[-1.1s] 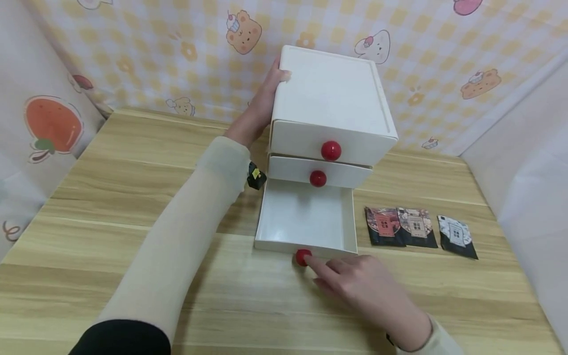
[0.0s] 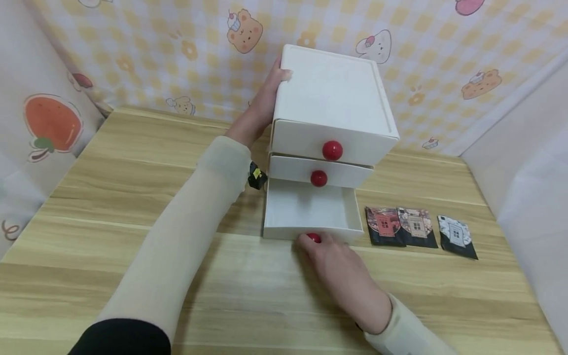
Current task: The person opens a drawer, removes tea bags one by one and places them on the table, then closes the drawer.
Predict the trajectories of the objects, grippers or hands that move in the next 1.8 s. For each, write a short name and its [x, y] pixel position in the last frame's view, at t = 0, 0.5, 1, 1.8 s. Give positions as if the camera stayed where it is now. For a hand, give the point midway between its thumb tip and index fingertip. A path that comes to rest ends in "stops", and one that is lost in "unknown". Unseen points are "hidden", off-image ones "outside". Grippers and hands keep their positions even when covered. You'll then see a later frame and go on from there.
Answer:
white drawer with red knob: [312, 210] [312, 204] [310, 196] hidden
right hand: [304, 251] [299, 234] [295, 218] unknown

